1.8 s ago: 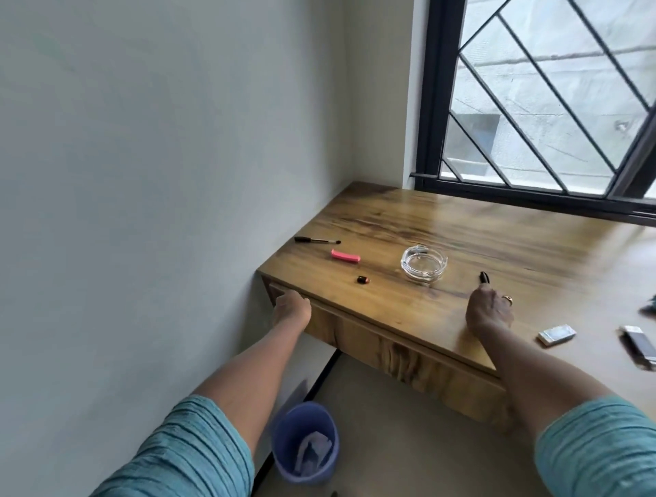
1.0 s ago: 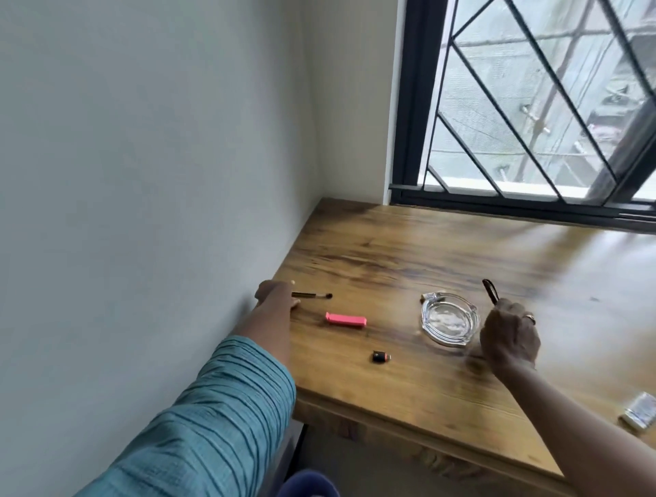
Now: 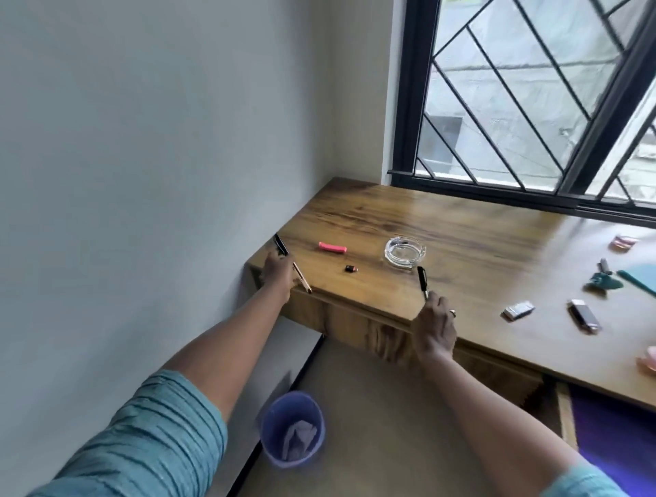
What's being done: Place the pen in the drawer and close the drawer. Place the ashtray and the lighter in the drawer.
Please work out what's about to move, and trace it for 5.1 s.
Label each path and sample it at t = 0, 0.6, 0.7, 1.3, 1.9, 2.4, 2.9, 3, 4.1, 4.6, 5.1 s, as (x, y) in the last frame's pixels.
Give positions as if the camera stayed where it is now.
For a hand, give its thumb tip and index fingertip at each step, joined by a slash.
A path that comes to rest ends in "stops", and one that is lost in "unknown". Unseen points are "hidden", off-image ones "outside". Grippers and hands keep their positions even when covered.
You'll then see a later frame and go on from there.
black-capped ballpoint pen: (293, 263) (455, 435) (528, 488) outside outside outside outside outside hidden hidden hidden
black-capped ballpoint pen: (424, 289) (537, 443) outside outside outside outside outside outside hidden hidden hidden
wooden drawer with folder and notebooks: (610, 441) (610, 441) (610, 441) (610, 441) (610, 441) (610, 441) outside outside outside outside outside
left hand: (290, 255)/(288, 252) (450, 421)/(450, 420) (524, 472)/(516, 456) outside outside outside outside outside outside/(635, 386) (626, 380)/(604, 382) outside/(653, 286)
right hand: (433, 312)/(430, 300) (533, 454)/(536, 435) outside/(604, 490) outside outside outside outside outside outside outside outside

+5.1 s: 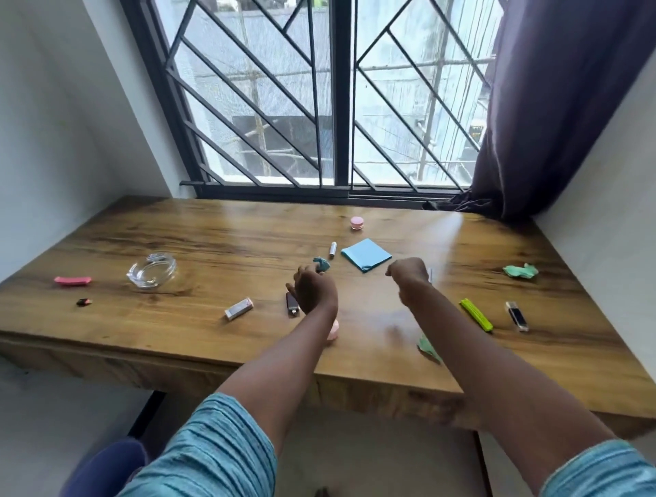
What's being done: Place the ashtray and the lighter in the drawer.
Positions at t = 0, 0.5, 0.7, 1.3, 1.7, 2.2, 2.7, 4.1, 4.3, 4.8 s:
white battery: (332, 249) (332, 249) (336, 249) (276, 242) hidden hidden hidden (147, 278) stops
white battery: (429, 275) hidden hidden hidden (218, 250) (159, 270) (154, 276) stops
white battery: hidden (158, 258) (158, 258) (158, 258) (158, 258) (158, 258) hidden (149, 252) (152, 262) (148, 275)
left hand: (315, 280)/(313, 271) (332, 238)/(322, 239) (333, 243)/(325, 241) (272, 228)/(271, 239) (176, 245)/(170, 253) (141, 266)/(143, 265) (120, 255)/(130, 259) (141, 261)/(142, 255) (131, 265)/(134, 260) (67, 285)/(74, 283)
right hand: (394, 274)/(394, 272) (424, 259)/(428, 260) (416, 258)/(416, 259) (323, 225)/(319, 228) (220, 237)/(216, 240) (155, 256)/(156, 257) (156, 262)/(157, 265) (163, 244)/(154, 249) (157, 249)/(153, 257) (156, 262)/(160, 265)

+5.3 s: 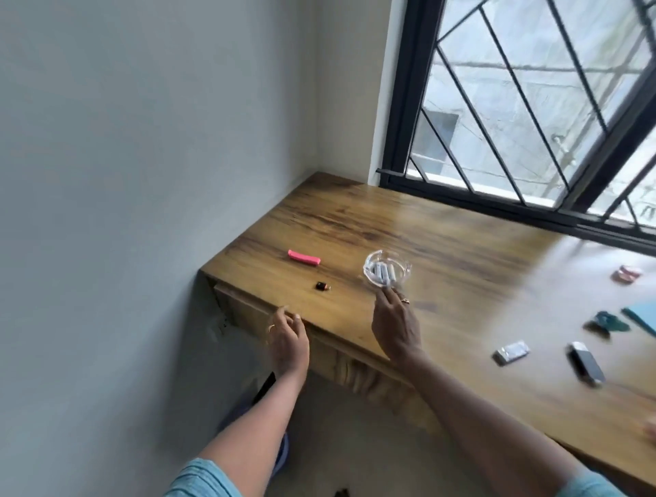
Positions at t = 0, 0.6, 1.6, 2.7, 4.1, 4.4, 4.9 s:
wide wooden drawer: (354, 374) (355, 370) (337, 413) (302, 480) (274, 472) stops
left hand: (297, 316)/(289, 308) (299, 371)/(307, 386) (272, 372)/(237, 382) outside (343, 296)/(353, 293) (357, 266)/(361, 256) (359, 266)/(361, 265)
right hand: (385, 314)/(380, 307) (364, 412)/(356, 393) (326, 422)/(338, 421) outside (357, 317)/(382, 287) (362, 285)/(404, 249) (367, 294)/(404, 254)

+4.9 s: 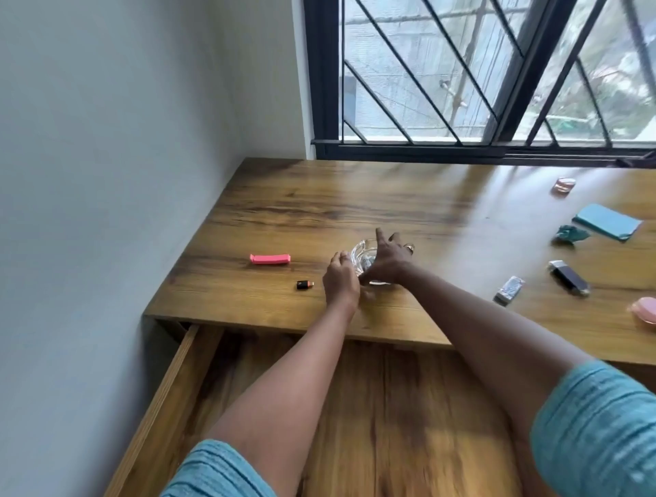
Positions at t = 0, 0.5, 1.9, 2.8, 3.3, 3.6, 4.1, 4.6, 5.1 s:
clear glass ashtray: (369, 261) (427, 377) outside outside stops
wide black USB stick: (569, 278) (569, 278) (569, 278) (569, 278) (569, 278) (569, 278) (569, 278) (590, 291) (616, 307)
left hand: (342, 253)/(341, 251) (412, 387)/(399, 365) outside outside outside outside (588, 270)/(550, 277) (565, 274)/(542, 275) (635, 305)/(595, 306)
right hand: (356, 280)/(379, 226) (412, 404)/(432, 337) outside outside outside outside outside outside outside

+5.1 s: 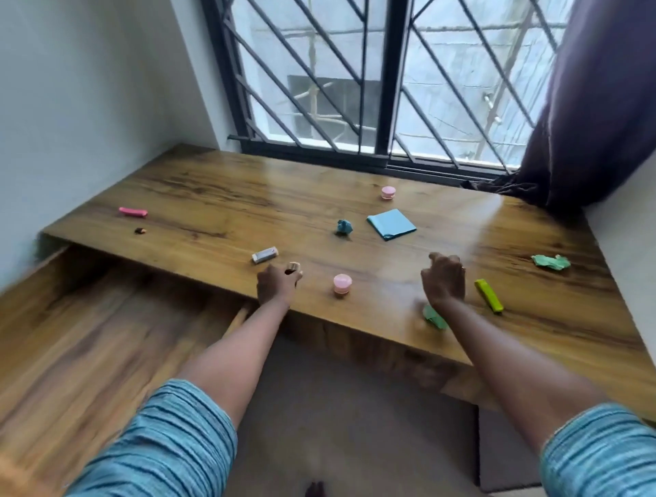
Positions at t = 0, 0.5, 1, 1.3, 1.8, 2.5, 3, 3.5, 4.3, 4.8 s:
wide black USB stick: (292, 270) (148, 338) (66, 428) (82, 408) (78, 409) (78, 412) (77, 413) (70, 417) stops
slim black USB stick: hidden (224, 305) (106, 415) (105, 410) (107, 418) (96, 432) (88, 436) hidden hidden hidden
left hand: (301, 269)/(288, 269) (157, 337)/(152, 330) (70, 425)/(68, 417) (77, 409)/(80, 400) (73, 410)/(72, 402) (67, 417)/(68, 401) (65, 409)/(66, 398) (92, 390)/(104, 385) (143, 332)/(154, 328) (119, 236)/(124, 228)
right hand: (433, 271)/(432, 256) (219, 311)/(224, 297) (95, 419)/(105, 396) (94, 409)/(106, 394) (98, 410)/(111, 396) (94, 418)/(95, 418) (88, 416)/(102, 410) (107, 412)/(118, 407) (211, 347)/(215, 344) (229, 259)/(248, 254)

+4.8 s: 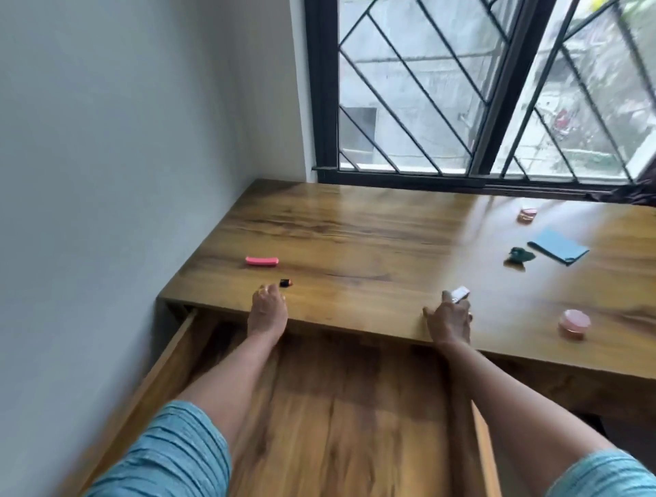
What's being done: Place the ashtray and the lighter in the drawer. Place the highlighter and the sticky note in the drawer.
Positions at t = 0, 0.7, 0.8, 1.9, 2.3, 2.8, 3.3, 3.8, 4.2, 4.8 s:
tiny black adapter: (285, 283) (283, 298) (275, 317) hidden hidden hidden outside stops
lime green highlighter: outside outside outside outside outside outside outside outside outside (637, 311)
left hand: (279, 294)/(275, 284) (282, 300)/(280, 290) (276, 319)/(274, 309) outside outside (289, 483)/(289, 489) outside outside outside outside
right hand: (429, 308)/(444, 299) (432, 314)/(427, 300) (413, 322)/(412, 306) outside outside outside/(312, 486) outside outside outside outside

